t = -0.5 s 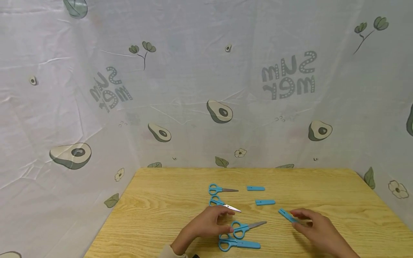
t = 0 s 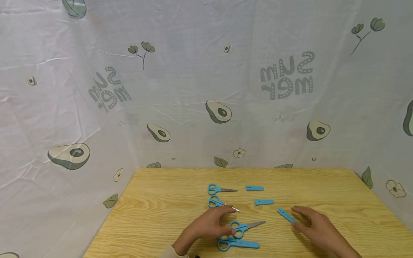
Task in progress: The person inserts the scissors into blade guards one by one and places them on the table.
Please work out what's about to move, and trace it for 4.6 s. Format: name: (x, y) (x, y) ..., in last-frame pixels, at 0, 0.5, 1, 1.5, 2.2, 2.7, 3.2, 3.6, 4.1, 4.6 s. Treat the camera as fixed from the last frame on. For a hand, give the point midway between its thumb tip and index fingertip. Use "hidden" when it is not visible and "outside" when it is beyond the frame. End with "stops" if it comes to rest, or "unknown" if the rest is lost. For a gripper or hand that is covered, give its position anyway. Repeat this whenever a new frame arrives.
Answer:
left hand: (241, 220) (244, 222) (247, 224) (248, 229) (248, 231) (247, 232) (244, 231) stops
right hand: (294, 215) (292, 212) (288, 212) (287, 216) (286, 219) (286, 221) stops

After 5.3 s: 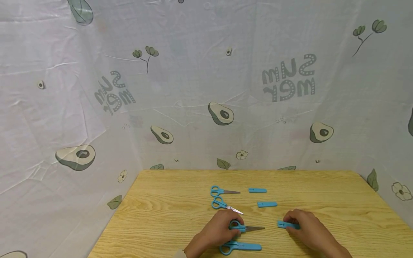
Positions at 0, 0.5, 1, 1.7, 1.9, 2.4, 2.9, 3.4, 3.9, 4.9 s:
blue-handled scissors: (244, 229) (243, 227) (242, 227) (239, 222) stops
blue blade guard: (288, 225) (287, 226) (285, 226) (283, 221) (280, 221) (278, 223) (277, 224) (275, 226) (273, 224) (268, 224)
left hand: (246, 230) (245, 228) (245, 228) (241, 221) (240, 219) stops
right hand: (287, 227) (287, 227) (286, 228) (285, 222) (284, 221) (282, 220) (281, 222) (281, 223) (278, 222) (274, 221)

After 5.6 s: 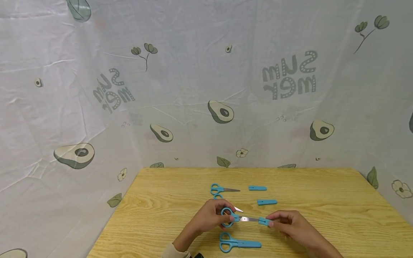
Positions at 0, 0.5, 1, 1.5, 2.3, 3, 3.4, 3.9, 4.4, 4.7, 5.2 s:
blue blade guard: (267, 223) (266, 223) (263, 224) (262, 223) (257, 223) stops
right hand: (271, 220) (270, 221) (269, 222) (267, 221) (262, 220) stops

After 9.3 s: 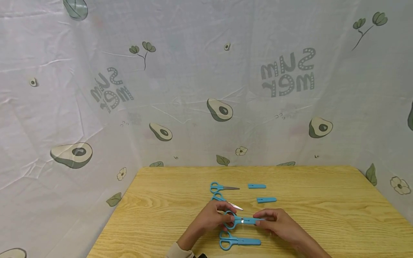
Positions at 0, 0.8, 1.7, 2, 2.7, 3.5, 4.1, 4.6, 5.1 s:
left hand: (240, 215) (237, 217) (234, 216) (232, 214) (224, 204) (220, 202) (220, 198) (221, 196) (223, 195)
right hand: (258, 219) (260, 223) (262, 223) (265, 221) (270, 216) (277, 211) (279, 205) (279, 201) (277, 196)

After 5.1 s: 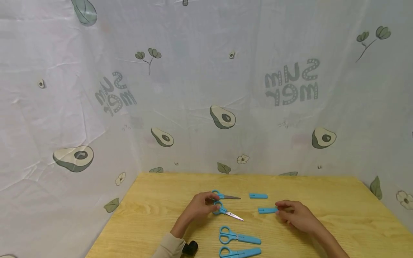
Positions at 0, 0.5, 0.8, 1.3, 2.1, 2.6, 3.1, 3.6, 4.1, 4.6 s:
right hand: (279, 207) (276, 206) (273, 207) (272, 210) (273, 213) (272, 213) (272, 212) (273, 214) stops

